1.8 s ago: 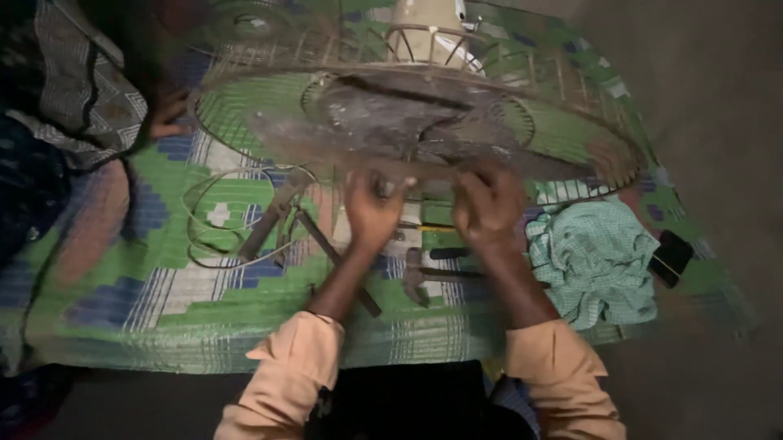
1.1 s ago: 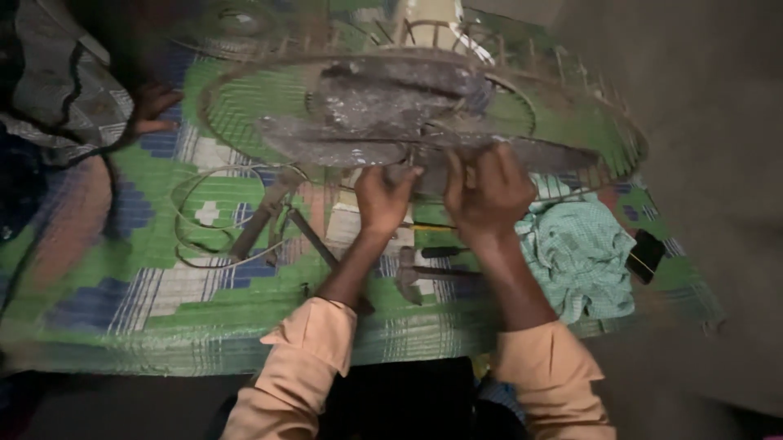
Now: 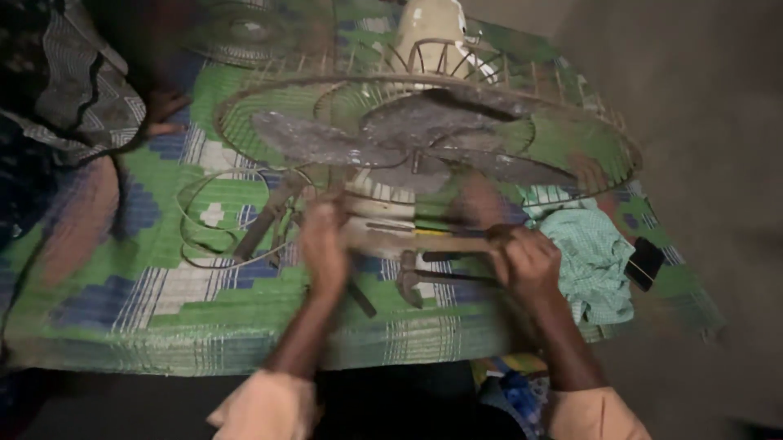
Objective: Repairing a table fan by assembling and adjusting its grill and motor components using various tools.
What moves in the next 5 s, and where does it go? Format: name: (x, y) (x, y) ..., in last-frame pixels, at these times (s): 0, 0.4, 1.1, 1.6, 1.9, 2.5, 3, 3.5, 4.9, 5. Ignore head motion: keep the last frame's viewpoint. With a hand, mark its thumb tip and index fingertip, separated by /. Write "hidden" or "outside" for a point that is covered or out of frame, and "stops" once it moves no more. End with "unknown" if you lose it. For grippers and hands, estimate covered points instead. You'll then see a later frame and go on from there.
rusty flat saw blade: (440, 243) (440, 265) (481, 250) (477, 184) (478, 178) (480, 177) (474, 174) (473, 173) (475, 180) (467, 181)
left hand: (332, 214)/(338, 198) (380, 296)/(372, 304) (413, 256)/(401, 280) (393, 170)/(373, 165) (396, 160)/(387, 155) (395, 158)/(398, 175) (397, 160)/(407, 181) (393, 162)/(403, 181) stops
right hand: (490, 246)/(501, 247) (481, 261)/(486, 245) (460, 250)/(448, 238) (501, 200)/(485, 176) (505, 195)/(482, 170) (498, 204)/(485, 168) (488, 192)/(469, 162) (493, 196)/(472, 165) (479, 208)/(466, 171) (472, 211)/(458, 169)

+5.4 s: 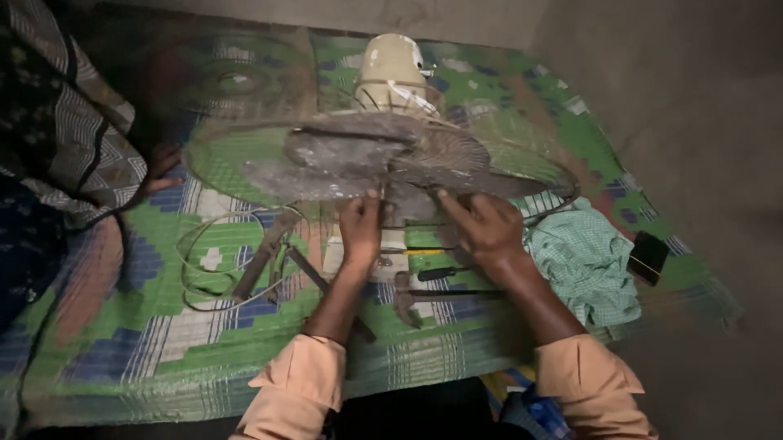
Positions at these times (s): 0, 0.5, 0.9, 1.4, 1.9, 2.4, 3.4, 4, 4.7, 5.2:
rusty flat saw blade: (450, 199) (457, 202) (441, 201) (445, 195) (452, 196) (440, 195) (453, 203) (447, 205) (427, 189) (449, 205)
left hand: (372, 191)/(385, 208) (377, 192)/(388, 211) (372, 191)/(374, 209) (369, 191)/(370, 209) (372, 192)/(374, 208) (370, 191)/(371, 206) (373, 193)/(383, 211) (376, 193)/(385, 209) (379, 196)/(389, 206) (371, 191)/(369, 204)
right hand: (464, 225)/(442, 191) (465, 222)/(451, 189) (453, 231)/(439, 191) (444, 216)/(428, 186) (460, 221)/(443, 184) (445, 218)/(423, 186) (474, 235)/(470, 209) (453, 231)/(441, 196) (437, 208)/(413, 181) (468, 243)/(447, 201)

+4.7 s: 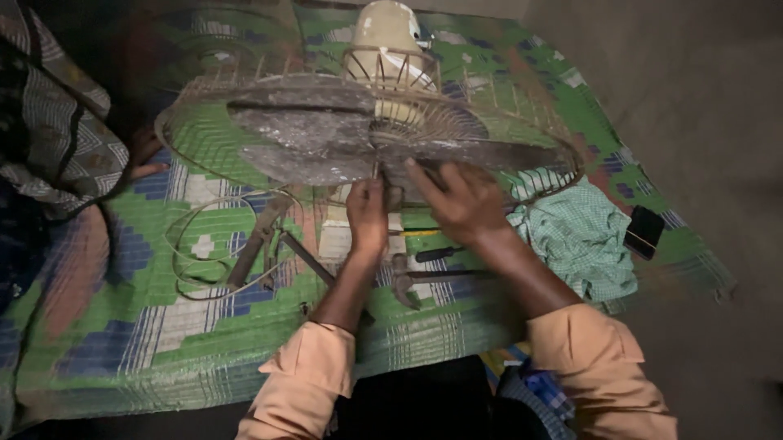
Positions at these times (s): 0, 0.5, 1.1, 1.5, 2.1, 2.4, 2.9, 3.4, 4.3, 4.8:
table fan with wire grill: (377, 131) (380, 131) (384, 133) (391, 137) (391, 137) (396, 135) (395, 133) (400, 138) stops
rusty flat saw blade: (426, 171) (449, 190) (413, 175) (408, 178) (481, 243) (475, 266) (488, 251) (450, 255) stops
long blue and yellow screwdriver: (429, 231) (429, 231) (429, 231) (429, 231) (429, 231) (429, 231) (429, 231) (438, 239) (498, 233) (501, 220)
left hand: (376, 177)/(387, 187) (367, 172)/(365, 185) (365, 171)/(366, 177) (364, 170)/(361, 184) (359, 171)/(348, 168) (365, 171)/(350, 173) (361, 172)/(355, 174) (368, 175)/(357, 175) (369, 170)/(355, 168) (367, 171)/(357, 166)
right hand: (436, 189)/(411, 161) (469, 225)/(447, 182) (436, 189)/(409, 160) (442, 200)/(418, 168) (485, 234)/(482, 232) (446, 260)/(432, 243) (470, 258)/(464, 241) (428, 240)/(427, 235) (478, 212)/(458, 174) (471, 205)/(452, 171)

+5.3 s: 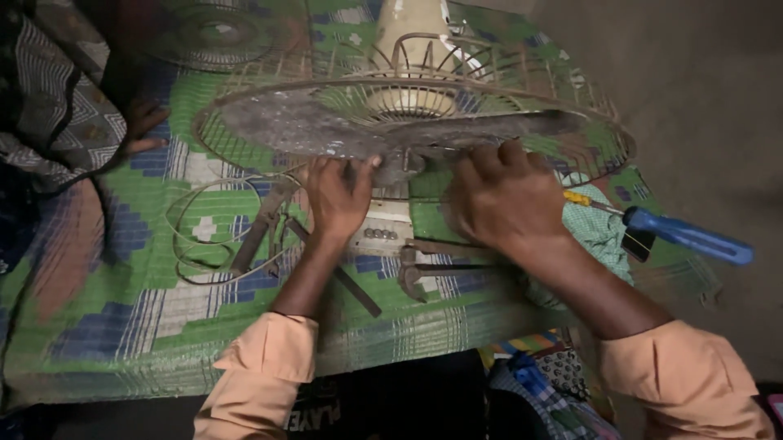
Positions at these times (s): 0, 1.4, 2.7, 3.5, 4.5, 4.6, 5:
table fan with wire grill: (410, 125) (407, 128) (437, 130) (437, 130) (437, 130) (437, 130) (424, 130)
long blue and yellow screwdriver: (580, 199) (583, 182) (540, 252) (451, 255) (470, 263) stops
left hand: (373, 160)/(359, 162) (372, 163)/(360, 180) (394, 242)/(391, 235) (375, 264)/(378, 263) (362, 225)/(358, 227) (394, 200)/(391, 194) (409, 177)/(395, 174)
right hand: (465, 184)/(467, 173) (410, 174)/(465, 162) (446, 234)/(471, 230) (414, 260)/(432, 255) (430, 268)/(428, 258) (430, 268)/(430, 258) (438, 262)/(430, 253)

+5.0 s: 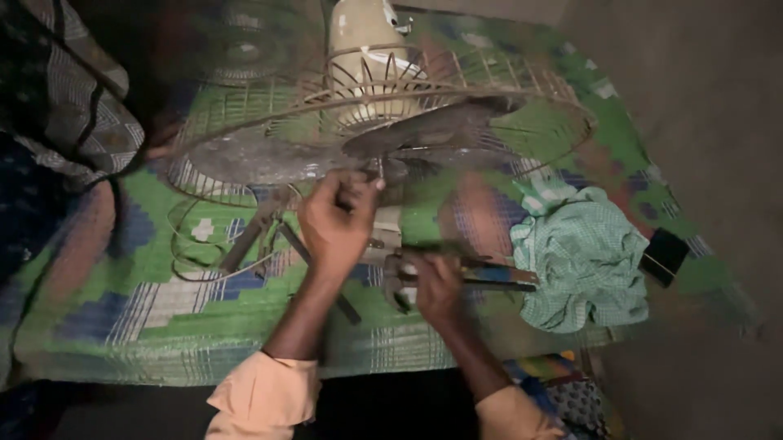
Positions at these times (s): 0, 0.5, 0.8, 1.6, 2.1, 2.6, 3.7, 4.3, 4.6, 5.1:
long blue and yellow screwdriver: (447, 266) (507, 227) (517, 223) (512, 223) (519, 229) (536, 242) (491, 270) (529, 247) (532, 229) (518, 232)
left hand: (374, 184)/(362, 180) (332, 195)/(310, 183) (319, 174)/(313, 185) (326, 166)/(326, 171) (329, 169)/(329, 160) (328, 166)/(330, 157) (397, 269)/(392, 235) (405, 233)/(394, 200) (386, 201)/(307, 161) (400, 194)/(342, 172)
right hand: (422, 269)/(413, 260) (462, 201)/(444, 174) (464, 198)/(449, 179) (461, 196)/(450, 179) (460, 201)/(447, 185) (454, 216)/(443, 189) (412, 274)/(402, 261) outside/(700, 304) outside/(696, 316) (738, 388)/(674, 321)

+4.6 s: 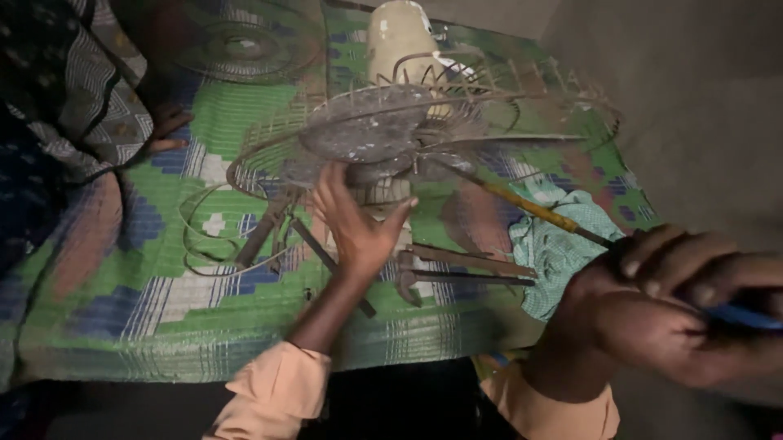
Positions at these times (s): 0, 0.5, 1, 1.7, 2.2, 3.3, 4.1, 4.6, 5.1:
long blue and yellow screwdriver: (565, 224) (555, 226) (550, 222) (539, 230) (572, 152) (569, 128) (560, 169) (552, 181) (552, 180)
left hand: (410, 200)/(338, 160) (422, 194)/(366, 172) (425, 186)/(374, 174) (423, 184)/(375, 166) (422, 184)/(376, 174) (413, 181)/(365, 167) (423, 181)/(370, 169) (424, 179)/(370, 156) (425, 183)/(370, 170)
right hand: outside/(717, 295) (763, 350)/(702, 299) (766, 343)/(697, 291) (744, 312)/(722, 264) (728, 131)/(738, 93) (704, 52)/(737, 48) (680, 150)/(711, 164) (649, 163)/(675, 180) (657, 161)/(686, 175)

